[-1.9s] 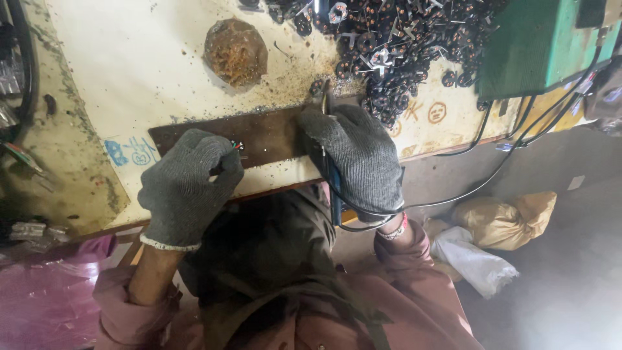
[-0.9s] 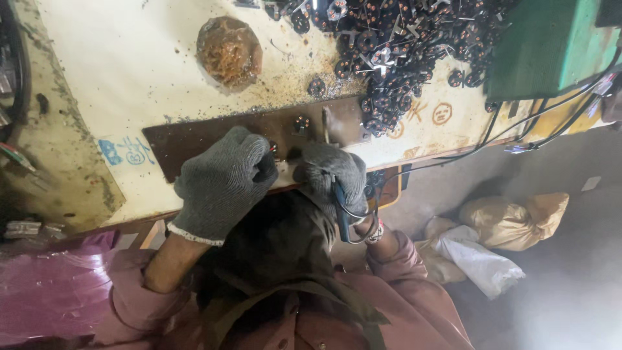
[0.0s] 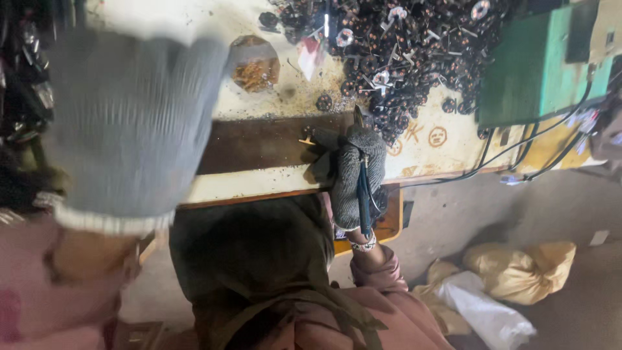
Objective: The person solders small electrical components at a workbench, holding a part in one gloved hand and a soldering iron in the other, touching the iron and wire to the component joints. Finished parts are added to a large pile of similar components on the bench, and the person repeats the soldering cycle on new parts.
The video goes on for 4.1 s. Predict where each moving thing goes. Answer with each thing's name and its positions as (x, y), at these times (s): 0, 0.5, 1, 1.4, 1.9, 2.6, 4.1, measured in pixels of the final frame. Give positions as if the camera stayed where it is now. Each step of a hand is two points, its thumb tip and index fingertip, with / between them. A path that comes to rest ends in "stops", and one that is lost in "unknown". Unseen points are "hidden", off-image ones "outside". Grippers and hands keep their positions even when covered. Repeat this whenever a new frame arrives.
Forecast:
blue-handled soldering iron: (363, 175) (354, 178) (344, 176) (349, 180) (351, 198) (329, 195) (326, 214)
black cable with red and green wire ends: hidden hidden hidden (47, 196) (288, 192) (279, 180) (272, 202)
left hand: (203, 39)/(189, 14) (80, 68)/(68, 54) outside outside (266, 218)/(274, 199) (262, 198)/(261, 182) (268, 202)/(272, 209)
right hand: (351, 154)/(354, 139) (337, 154)/(339, 140) (325, 149)/(324, 138) (328, 158)/(334, 146) (330, 176)/(318, 160) (284, 186)/(297, 170) (279, 203)/(291, 184)

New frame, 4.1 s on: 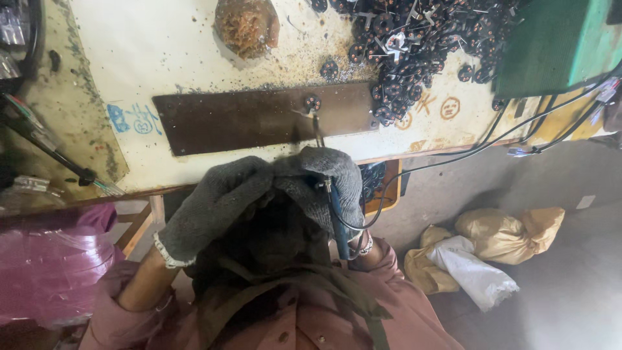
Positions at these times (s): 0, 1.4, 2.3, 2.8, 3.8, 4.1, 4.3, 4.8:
blue-handled soldering iron: (330, 192) (344, 172) (331, 156) (329, 183) (325, 182) (326, 178) (326, 177) (315, 183)
black cable with red and green wire ends: (273, 181) (285, 176) (245, 136) (260, 135) (265, 138) (268, 141) stops
small round black connector with metal tab: (311, 102) (311, 102) (296, 118) (271, 119) stops
left hand: (269, 181)/(273, 187) (275, 183)/(275, 170) (249, 138)/(243, 125) (265, 132)/(260, 123) (271, 133)/(262, 129) (271, 132)/(264, 125) (270, 133)/(264, 118) (269, 140)/(264, 125)
right hand: (280, 181)/(293, 161) (285, 173)/(296, 153) (298, 129)/(316, 114) (312, 164)/(311, 150) (304, 173)/(305, 158) (302, 169)/(305, 155) (301, 169)/(303, 155) (299, 172)/(296, 159)

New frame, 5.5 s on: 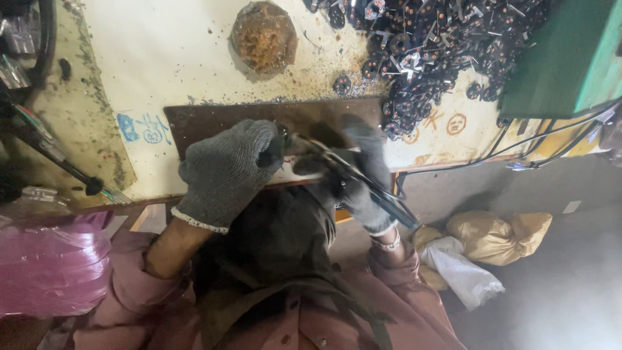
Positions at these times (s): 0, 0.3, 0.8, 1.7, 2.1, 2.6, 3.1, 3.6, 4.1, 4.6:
blue-handled soldering iron: (358, 177) (334, 185) (338, 177) (337, 178) (345, 181) (347, 173) (323, 177) (321, 175) (343, 183) (316, 204)
black cable with red and green wire ends: (274, 152) (274, 152) (263, 151) (276, 158) (285, 164) (229, 37) (282, 160) (280, 144) stops
small round black connector with metal tab: (282, 130) (282, 130) (279, 125) (278, 145) (289, 151) (215, 16) (284, 146) (283, 138) stops
left hand: (280, 150)/(274, 131) (282, 147)/(277, 130) (287, 156)/(266, 131) (269, 170)/(267, 158) (281, 170)/(281, 164) (226, 33)/(220, 25) (268, 166)/(269, 156) (279, 152)/(274, 142) stops
right hand: (321, 176)/(324, 161) (298, 183)/(307, 167) (307, 179)/(318, 149) (298, 171)/(310, 159) (299, 171)/(326, 149) (309, 150)/(315, 136) (291, 159)/(301, 141) (287, 160)/(296, 135) (312, 178)/(318, 154) (305, 196)/(299, 180)

